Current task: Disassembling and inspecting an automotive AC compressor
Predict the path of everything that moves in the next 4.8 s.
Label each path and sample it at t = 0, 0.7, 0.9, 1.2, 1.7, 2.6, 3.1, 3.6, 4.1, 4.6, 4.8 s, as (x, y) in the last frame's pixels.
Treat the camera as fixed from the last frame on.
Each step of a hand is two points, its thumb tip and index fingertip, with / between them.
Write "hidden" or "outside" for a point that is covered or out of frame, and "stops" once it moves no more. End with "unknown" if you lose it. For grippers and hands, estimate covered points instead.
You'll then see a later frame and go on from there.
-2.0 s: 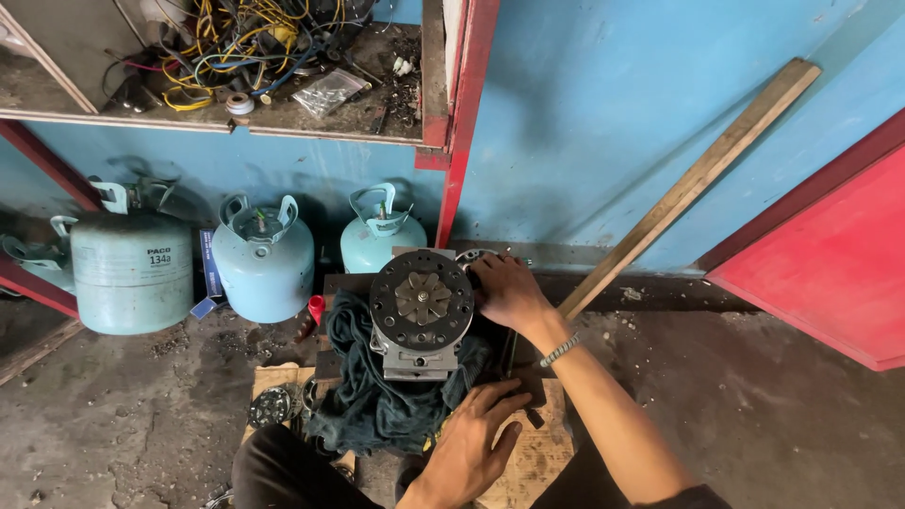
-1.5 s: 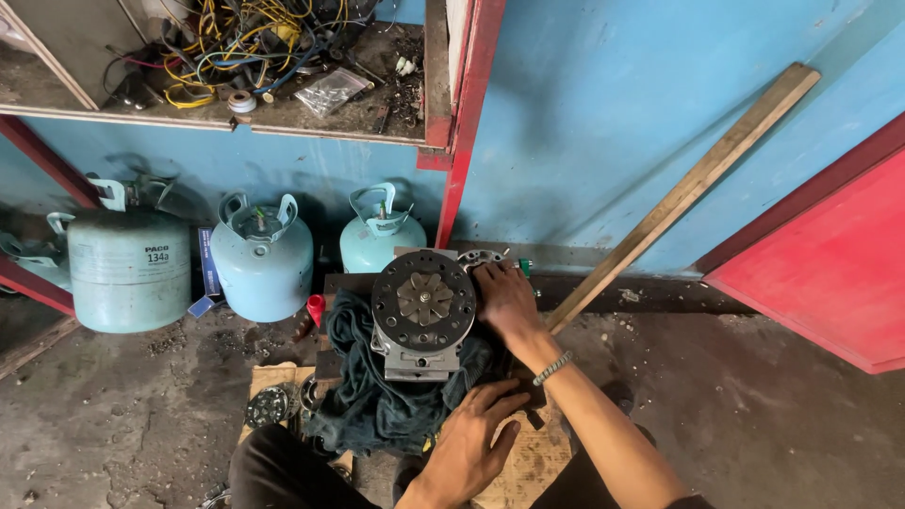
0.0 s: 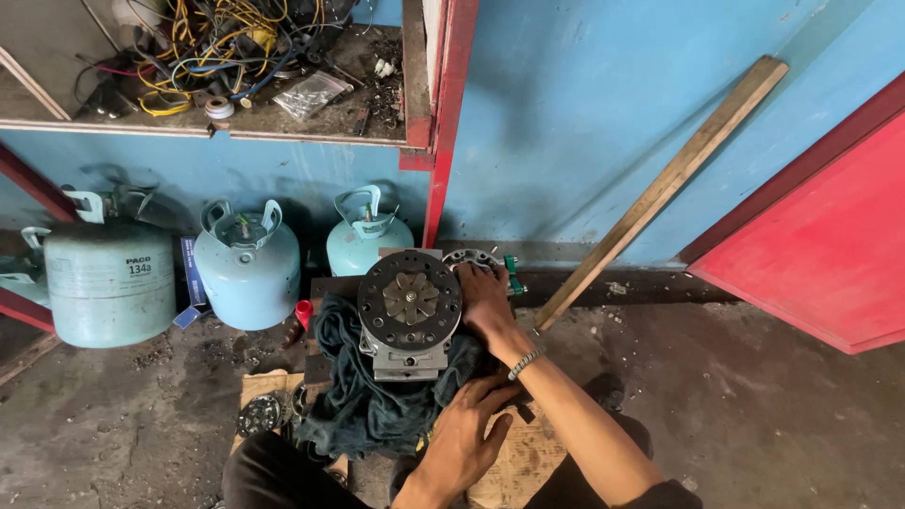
handful of dark metal bolts: hidden hidden hidden (518, 269) (610, 354) (534, 412) (532, 401) (523, 416) (503, 431) (501, 442) (501, 433)
left hand: (505, 420)/(517, 394) (504, 421)/(517, 394) (505, 421)/(516, 395) (507, 419)/(520, 397) (566, 448)/(578, 444) (519, 397)/(531, 405) (517, 374)/(528, 382) (502, 391)/(511, 398) (492, 420)/(486, 426) (493, 446)/(493, 413) (493, 430)/(494, 404)
right hand: (442, 299)/(446, 270) (452, 266)/(462, 268) (468, 257)/(468, 257) (523, 234)/(512, 243) (618, 333)/(606, 333) (551, 392)/(534, 395) (536, 386)/(528, 382) (554, 412)/(558, 406) (554, 426)/(560, 424) (539, 430)/(539, 425) (537, 440)/(537, 435)

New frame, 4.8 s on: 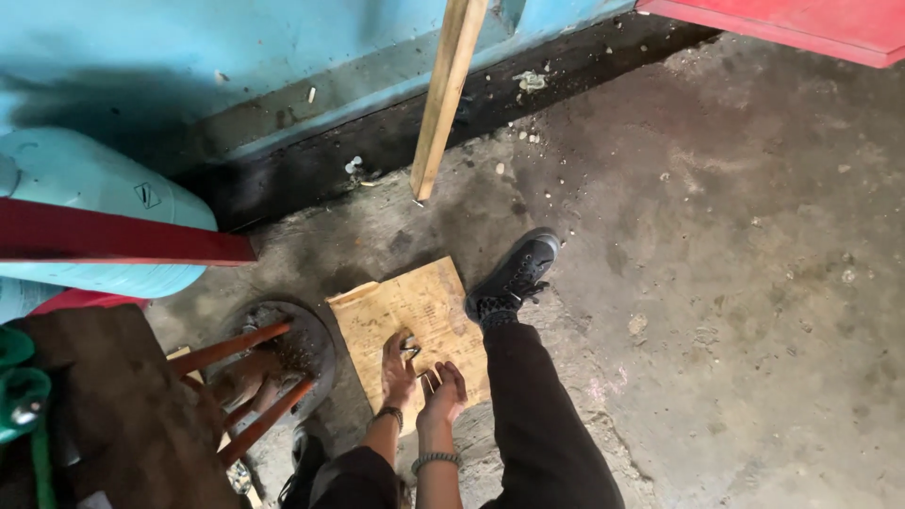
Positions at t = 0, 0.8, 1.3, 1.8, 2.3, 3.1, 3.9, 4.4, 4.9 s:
round metal compressor head with green caps: (14, 396) (14, 396) (14, 396) (14, 396) (14, 396) (68, 385) outside outside outside
handful of dark metal bolts: (416, 359) (417, 364) (410, 365) (404, 365) (327, 495) stops
left hand: (408, 357)/(400, 330) (404, 353)/(403, 336) (393, 352)/(398, 343) (388, 372)/(395, 359) (361, 443)/(368, 438) outside outside outside outside
right hand: (446, 370)/(447, 362) (430, 382)/(429, 379) (429, 387)/(429, 381) (443, 368)/(428, 366) (355, 343)/(368, 316) (26, 430)/(143, 322) outside outside outside

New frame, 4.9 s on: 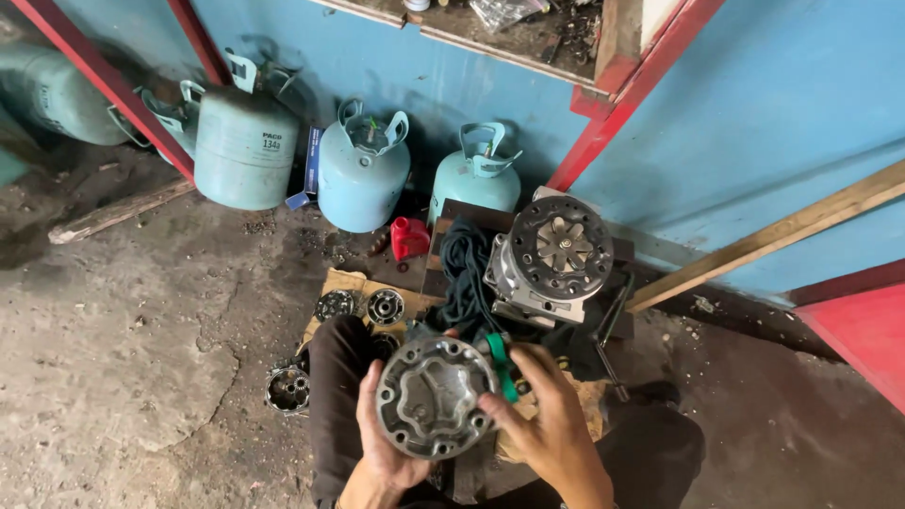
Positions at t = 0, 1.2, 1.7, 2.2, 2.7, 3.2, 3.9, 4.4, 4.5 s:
round metal compressor head with green caps: (436, 397) (433, 349) (432, 348) (363, 346) (341, 346) (392, 333) (407, 341) (400, 342) (408, 339)
dark teal rag: (467, 290) (494, 341) (500, 346) (487, 342) (466, 339) (478, 319) (466, 323) (464, 321) (475, 326)
left hand: (378, 359)/(446, 332) (384, 338)/(433, 297) (381, 337)/(432, 298) (306, 347)/(360, 298) (282, 352)/(330, 304) (349, 338)/(393, 280) (374, 336)/(407, 272) (368, 336)/(403, 273) (362, 337)/(398, 274)
right hand: (480, 392)/(486, 356) (505, 353)/(510, 342) (520, 354)/(522, 343) (472, 402)/(508, 377) (445, 382)/(432, 371) (412, 336)/(425, 316) (421, 370)/(422, 362) (415, 366)/(410, 369) (471, 351)/(456, 358)

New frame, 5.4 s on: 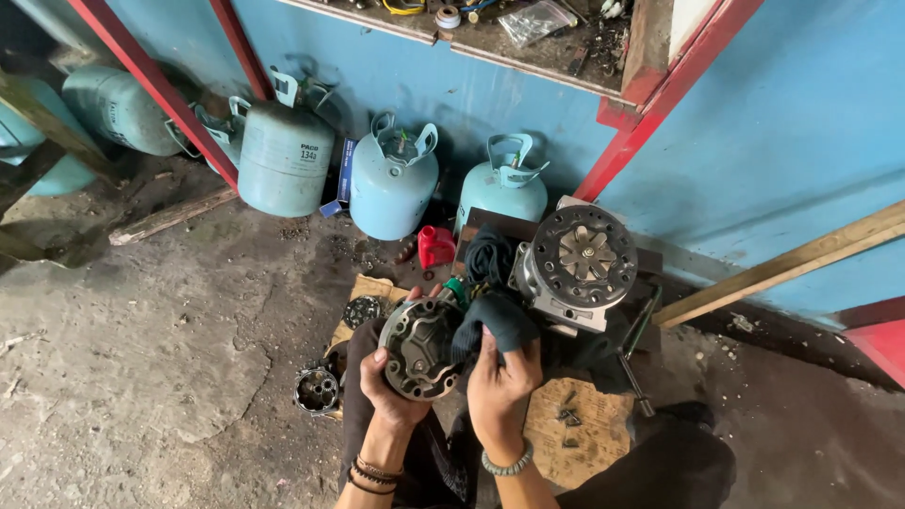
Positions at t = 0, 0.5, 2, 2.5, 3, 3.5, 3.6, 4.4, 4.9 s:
round metal compressor head with green caps: (423, 348) (420, 320) (414, 353) (414, 344) (414, 343) (425, 312) (423, 309) (411, 337) (419, 332)
dark teal rag: (498, 322) (462, 334) (476, 319) (491, 329) (484, 336) (471, 337) (468, 334) (465, 318) (497, 324)
left hand: (387, 348)/(417, 286) (395, 343)/(423, 289) (399, 350)/(423, 301) (369, 345)/(403, 287) (369, 344)/(405, 285) (385, 333)/(409, 283) (387, 333)/(410, 284) (397, 332)/(421, 291) (369, 332)/(399, 281)
right hand: (484, 330)/(489, 314) (406, 384)/(400, 367) (418, 343)/(417, 349) (458, 372)/(457, 378) (473, 374)/(456, 354) (401, 411)/(387, 350) (393, 410)/(386, 358) (402, 356)/(402, 333) (477, 349)/(477, 335)

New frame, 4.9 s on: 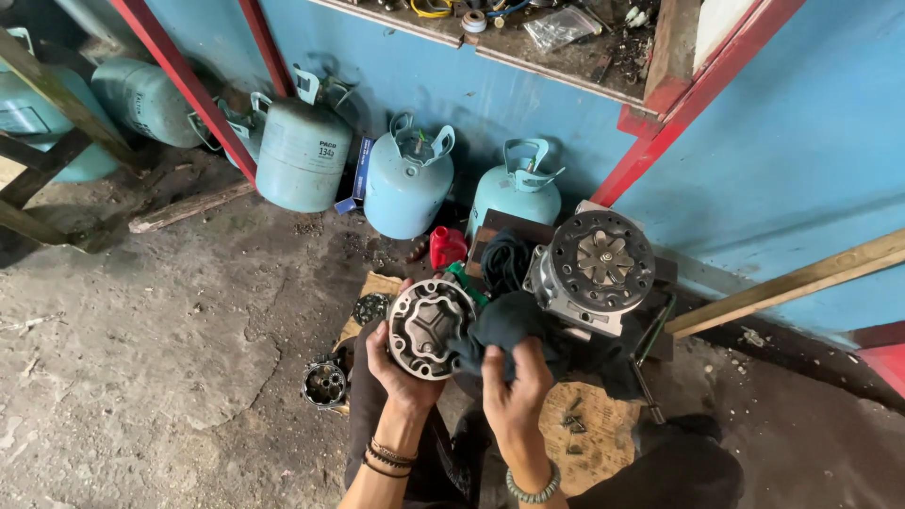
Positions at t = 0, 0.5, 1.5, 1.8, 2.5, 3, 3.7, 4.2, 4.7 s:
round metal compressor head with green caps: (431, 328) (431, 326) (430, 335) (432, 337) (430, 334) (427, 335) (419, 343) (435, 350) (445, 351)
dark teal rag: (509, 322) (490, 334) (496, 319) (496, 322) (498, 343) (512, 329) (506, 314) (528, 336) (524, 329)
left hand: (382, 325)/(413, 278) (392, 331)/(421, 282) (399, 337)/(426, 288) (397, 337)/(425, 288) (380, 331)/(412, 282) (381, 337)/(411, 285) (368, 342)/(404, 288) (396, 340)/(431, 294) (403, 346)/(437, 298)
right hand: (489, 346)/(489, 332) (441, 387)/(433, 377) (447, 356)/(447, 355) (467, 355)/(471, 373) (488, 356)/(504, 327) (455, 363)/(459, 342) (465, 345)/(466, 322) (442, 338)/(446, 318) (454, 383)/(449, 371)

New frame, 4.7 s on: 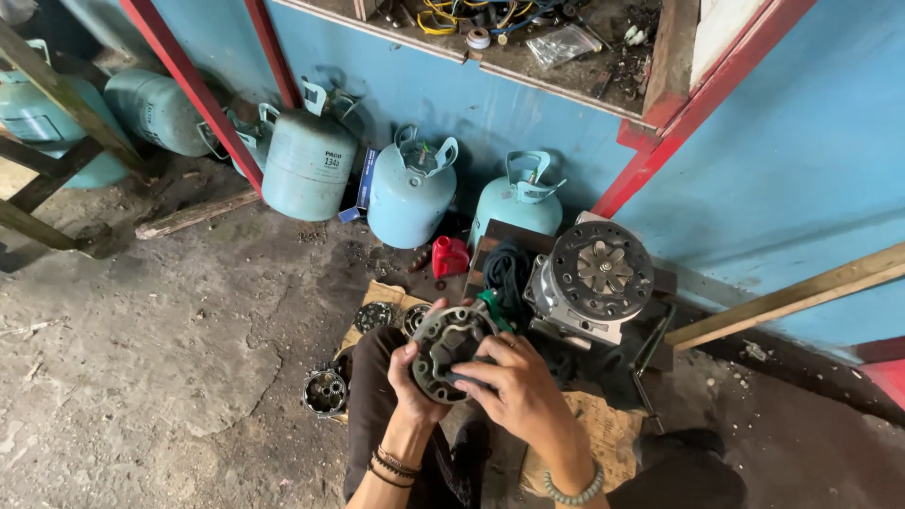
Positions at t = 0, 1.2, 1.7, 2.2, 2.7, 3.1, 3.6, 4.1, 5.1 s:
round metal compressor head with green caps: (452, 352) (456, 347) (440, 335) (430, 335) (437, 342) (450, 354) (453, 355) (446, 340) (445, 343)
dark teal rag: (530, 332) (531, 328) (517, 338) (523, 340) (529, 336) (522, 310) (520, 308) (524, 340) (530, 336)
left hand: (411, 346)/(445, 300) (418, 341)/(453, 295) (395, 329)/(424, 286) (381, 332)/(415, 285) (391, 336)/(426, 289) (411, 349)/(450, 300) (426, 347)/(457, 302) (402, 334)/(436, 288) (399, 337)/(436, 287)
right hand: (461, 384)/(456, 372) (469, 377)/(463, 365) (461, 395)/(453, 386) (456, 375)/(459, 360) (456, 364)/(462, 347) (477, 328)/(482, 309) (466, 322)/(472, 306) (465, 401)/(459, 388) (471, 359)/(473, 342)

